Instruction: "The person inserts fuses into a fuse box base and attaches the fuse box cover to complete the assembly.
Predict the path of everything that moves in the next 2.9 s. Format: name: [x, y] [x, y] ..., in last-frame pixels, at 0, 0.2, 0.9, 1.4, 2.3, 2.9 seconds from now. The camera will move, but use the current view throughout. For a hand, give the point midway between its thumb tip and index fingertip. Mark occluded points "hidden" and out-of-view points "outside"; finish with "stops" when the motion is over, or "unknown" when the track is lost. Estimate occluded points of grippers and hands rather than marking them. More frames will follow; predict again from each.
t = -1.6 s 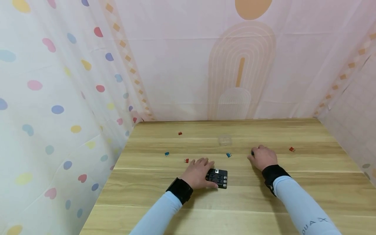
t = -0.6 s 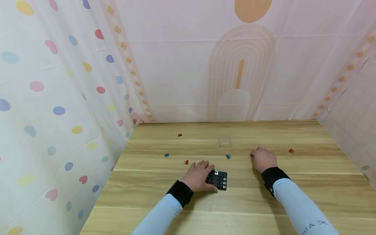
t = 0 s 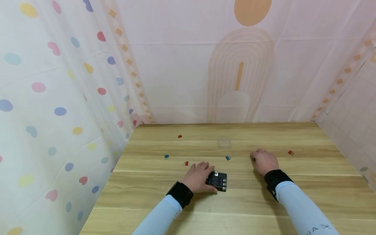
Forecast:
blue blade fuse: [254, 159] [255, 158] [254, 157] [254, 157] [243, 158] [230, 163]
right hand: [244, 157] [245, 160] [245, 159] [244, 158] [232, 158] [219, 164]

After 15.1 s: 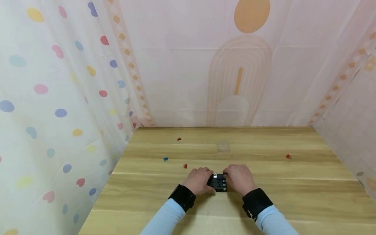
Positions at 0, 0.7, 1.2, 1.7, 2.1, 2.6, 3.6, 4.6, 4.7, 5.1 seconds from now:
blue blade fuse: [225, 174] [222, 178] [220, 181] hidden hidden hidden hidden hidden hidden hidden
right hand: [215, 175] [211, 179] [210, 182] stops

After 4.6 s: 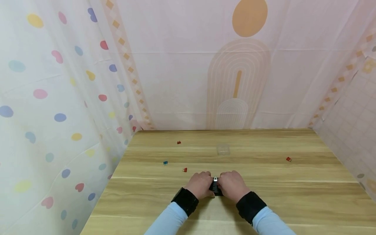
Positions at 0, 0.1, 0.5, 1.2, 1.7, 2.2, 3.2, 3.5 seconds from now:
right hand: [211, 186] [211, 186] [212, 185] [214, 184] [214, 185] [213, 184] [229, 176] [238, 175]

